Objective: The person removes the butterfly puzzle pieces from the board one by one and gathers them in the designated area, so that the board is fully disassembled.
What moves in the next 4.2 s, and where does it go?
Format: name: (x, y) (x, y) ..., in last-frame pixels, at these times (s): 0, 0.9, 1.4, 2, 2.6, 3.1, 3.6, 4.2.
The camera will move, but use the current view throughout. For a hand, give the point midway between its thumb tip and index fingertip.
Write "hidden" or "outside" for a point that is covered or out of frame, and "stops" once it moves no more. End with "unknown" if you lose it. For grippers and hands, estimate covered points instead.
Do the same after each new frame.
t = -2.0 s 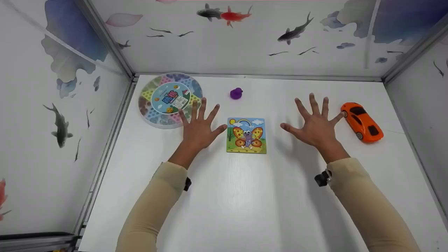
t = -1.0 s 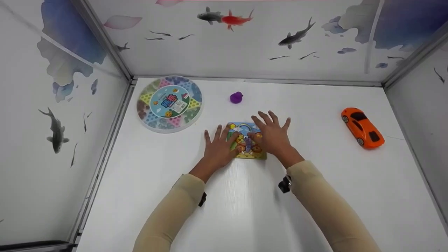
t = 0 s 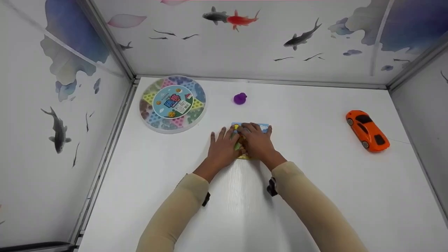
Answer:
puzzle piece with yellow sun: (237, 129) (236, 128) (237, 127) (237, 128) (238, 128) (240, 128) (243, 130) (250, 128)
right hand: (242, 135) (241, 130) (241, 130) (240, 131) (241, 131) (239, 133) (243, 130) (251, 129)

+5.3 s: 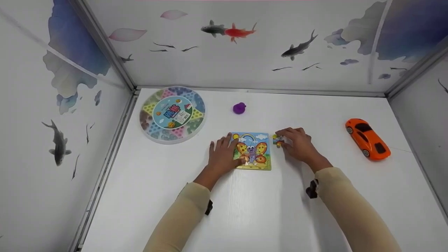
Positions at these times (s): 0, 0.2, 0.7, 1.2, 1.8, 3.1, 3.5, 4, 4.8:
right hand: (281, 140) (282, 142) (282, 142) (271, 140) (255, 142) (250, 142) (251, 140) (249, 141) (253, 141)

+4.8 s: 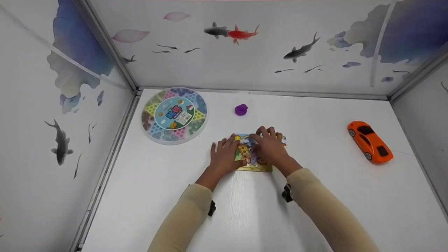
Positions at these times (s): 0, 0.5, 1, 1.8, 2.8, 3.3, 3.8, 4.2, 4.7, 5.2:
puzzle piece with rainbow: (253, 141) (265, 139) (283, 139) (296, 141) stops
right hand: (255, 143) (268, 141) (286, 140) (298, 143) (296, 142) (296, 143) (289, 142) (271, 144) (264, 143) (262, 140)

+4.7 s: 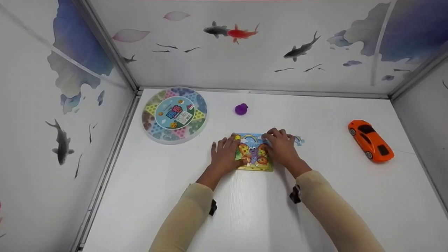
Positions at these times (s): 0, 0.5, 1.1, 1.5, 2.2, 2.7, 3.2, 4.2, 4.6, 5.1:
puzzle piece with cloud and wing tip: (262, 140) (262, 140) (261, 139) (261, 139) (260, 140) (260, 140) (262, 141) (280, 139) (291, 138) (304, 139)
right hand: (265, 143) (262, 140) (261, 141) (262, 142) (261, 144) (262, 144) (263, 146) (282, 146) (292, 145) (304, 145)

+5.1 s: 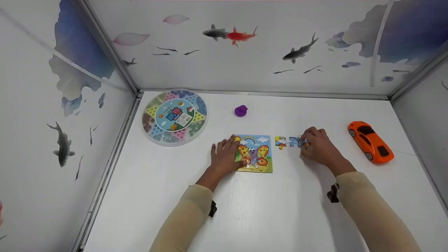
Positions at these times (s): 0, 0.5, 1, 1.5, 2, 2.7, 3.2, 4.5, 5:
right hand: (304, 146) (311, 149) (310, 149) (309, 149) (308, 149) (270, 150) (243, 153) (239, 149) (240, 149)

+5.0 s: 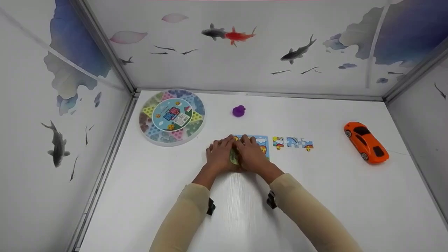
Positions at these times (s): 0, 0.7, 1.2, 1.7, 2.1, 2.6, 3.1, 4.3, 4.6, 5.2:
puzzle piece with green tree and wing: (235, 153) (238, 151) (253, 149) (270, 151) (278, 153) (279, 154) (278, 155) hidden hidden (284, 155)
right hand: (238, 149) (240, 153) (254, 151) (270, 152) (278, 155) (280, 159) (280, 159) (266, 157) (256, 155) (249, 153)

